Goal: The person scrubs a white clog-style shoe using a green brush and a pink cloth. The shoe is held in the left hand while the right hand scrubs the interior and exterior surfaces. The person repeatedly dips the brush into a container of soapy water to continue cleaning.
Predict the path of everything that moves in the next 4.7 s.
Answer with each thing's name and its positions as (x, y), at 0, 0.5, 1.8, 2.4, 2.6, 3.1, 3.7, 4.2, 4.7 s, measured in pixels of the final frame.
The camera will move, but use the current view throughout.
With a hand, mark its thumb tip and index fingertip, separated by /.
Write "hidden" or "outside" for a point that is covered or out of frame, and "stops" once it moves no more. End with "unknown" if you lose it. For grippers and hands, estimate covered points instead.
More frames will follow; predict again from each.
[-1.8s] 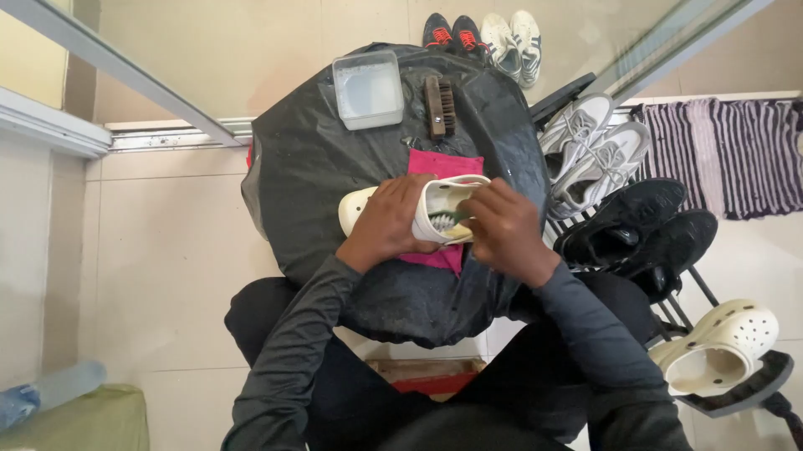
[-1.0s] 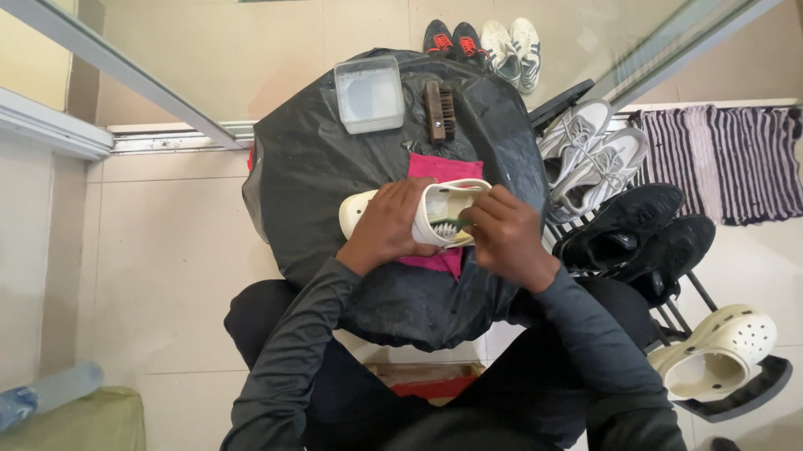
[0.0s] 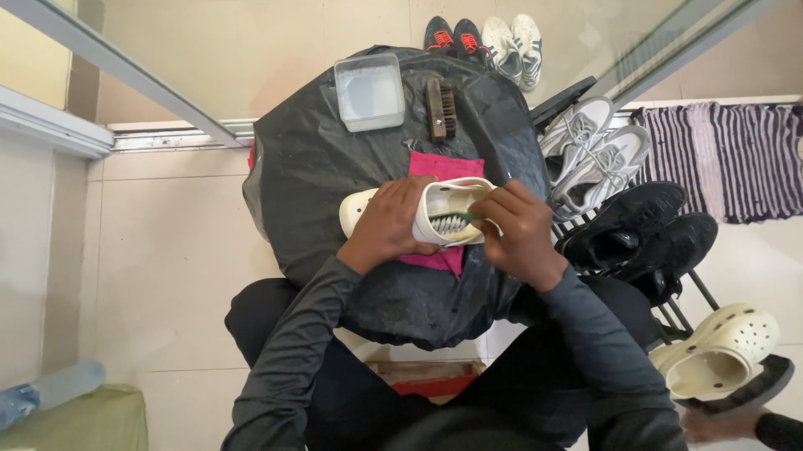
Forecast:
green scrub brush: (464, 219) (452, 226) (459, 220) (448, 229) (464, 217) (449, 228) (465, 218) (443, 223) (461, 198)
right hand: (473, 215)/(473, 216) (458, 223)/(456, 226) (467, 216)/(466, 217) (455, 226)/(454, 227) (473, 216)/(472, 214) (454, 226)/(451, 228) (472, 216)/(472, 213) (441, 226)/(439, 227) (471, 201)/(468, 193)

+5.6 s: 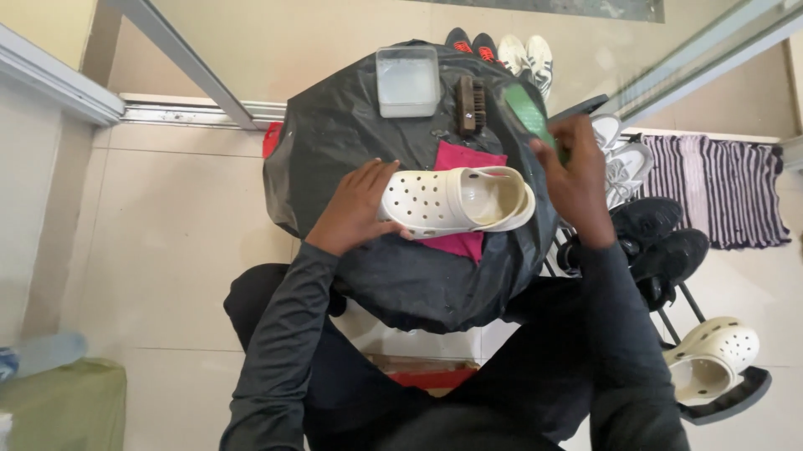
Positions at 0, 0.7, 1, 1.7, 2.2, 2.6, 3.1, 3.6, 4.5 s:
white clog shoe: (449, 202) (439, 203) (447, 202) (452, 203) (459, 200) (447, 203) (433, 230) (427, 226) (423, 226)
green scrub brush: (534, 121) (421, 75) (442, 83) (432, 75) (483, 100) (548, 150) (492, 247) (474, 245) (477, 226)
left hand: (401, 232)/(397, 164) (403, 238)/(398, 167) (413, 224)/(408, 167) (453, 222)/(468, 186) (457, 210)/(463, 194) (462, 206)/(453, 193) (439, 202)/(420, 218) (425, 198)/(409, 219) (423, 197)/(404, 219)
right hand: (534, 140)/(554, 130) (426, 85)/(432, 78) (451, 85)/(453, 93) (441, 91)/(441, 74) (497, 108)/(494, 129) (559, 177)/(556, 143) (493, 255)/(487, 228) (476, 255)/(473, 237) (473, 234)/(475, 218)

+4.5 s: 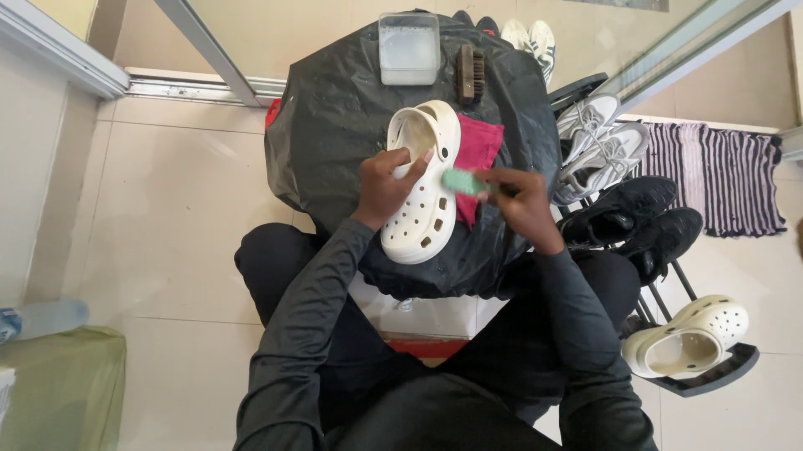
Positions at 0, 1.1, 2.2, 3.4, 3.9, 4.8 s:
white clog shoe: (422, 185) (435, 182) stops
green scrub brush: (474, 184) (487, 176) (488, 175) (484, 189) (487, 183) (490, 180)
left hand: (423, 156)/(403, 178) (423, 150)/(410, 177) (411, 153)/(418, 137) (423, 154)/(442, 137) stops
right hand: (470, 192)/(473, 176) (487, 190)/(487, 170) (489, 186)/(489, 164) (477, 202)/(479, 183) (475, 194)/(473, 165) (475, 195)/(474, 171)

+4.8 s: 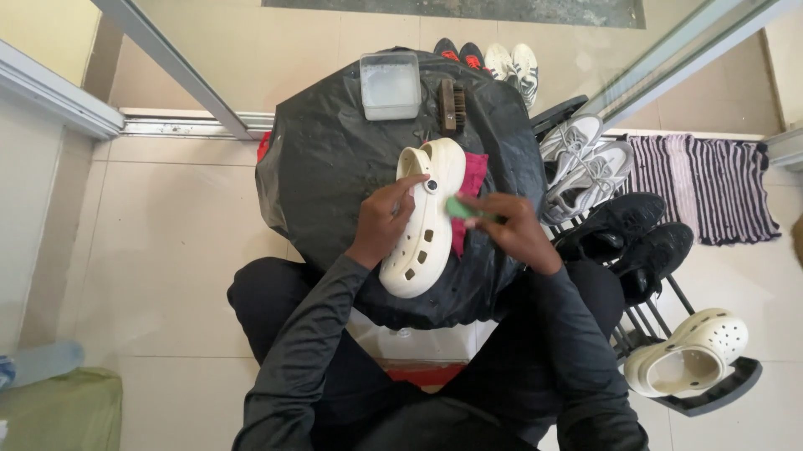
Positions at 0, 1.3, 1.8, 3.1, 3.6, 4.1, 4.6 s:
green scrub brush: (472, 212) (470, 197) (456, 223) (465, 212) (470, 199) (464, 230) (466, 208)
right hand: (458, 227)/(456, 203) (457, 212)/(465, 189) (442, 235)/(446, 210) (453, 225)/(455, 205) (454, 212)/(460, 192) (456, 246)/(456, 223) (454, 222)/(456, 205)

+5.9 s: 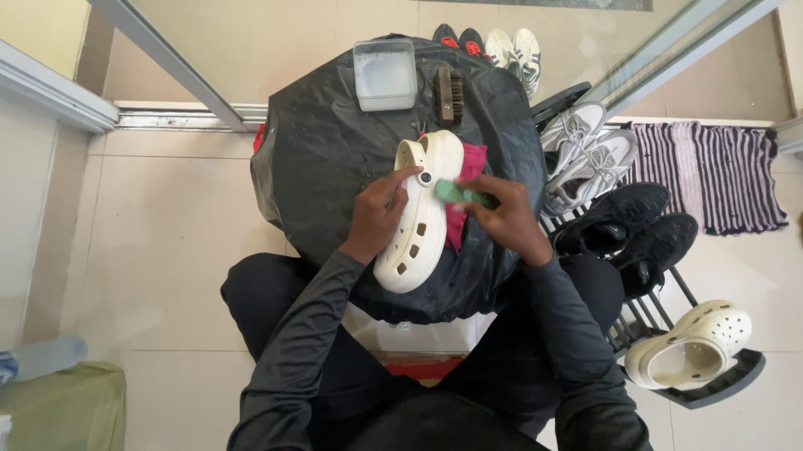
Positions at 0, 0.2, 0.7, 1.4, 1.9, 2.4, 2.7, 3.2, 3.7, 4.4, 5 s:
green scrub brush: (464, 194) (458, 216) (467, 190) (459, 213) (463, 197) (455, 215) (462, 208) (466, 168) (412, 71) (424, 68) (410, 69)
right hand: (450, 211)/(455, 186) (447, 229)/(447, 205) (455, 202)/(458, 179) (446, 231)/(447, 201) (456, 215)/(458, 190) (447, 234)/(448, 212) (452, 227)/(456, 200) (462, 188)/(463, 157) (413, 81)/(413, 61) (428, 65)/(428, 83) (414, 80)/(413, 70)

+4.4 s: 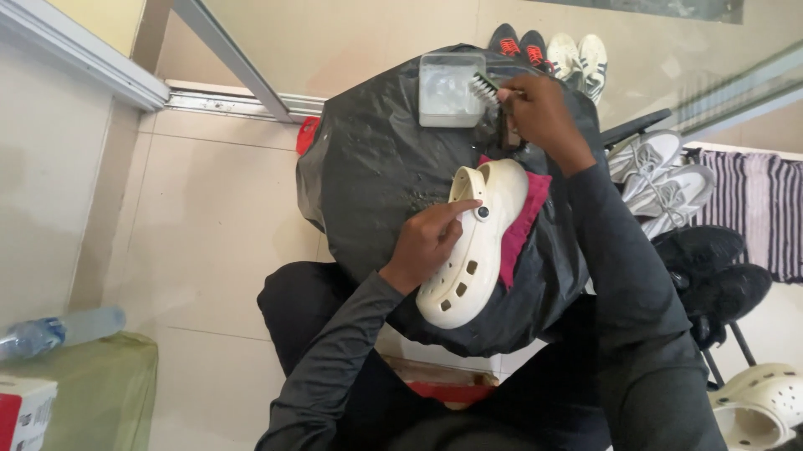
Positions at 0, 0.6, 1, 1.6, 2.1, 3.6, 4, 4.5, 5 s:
green scrub brush: (494, 91) (478, 92) (527, 174) (543, 205) (545, 223) (515, 245) (535, 215) (525, 241) (528, 227)
right hand: (499, 89)/(496, 107) (482, 103)/(482, 93) (528, 193)/(529, 159) (537, 219)/(539, 185) (538, 237)/(540, 204) (517, 260)/(516, 243) (534, 233)/(533, 209) (522, 252)/(516, 224) (513, 239)/(519, 214)

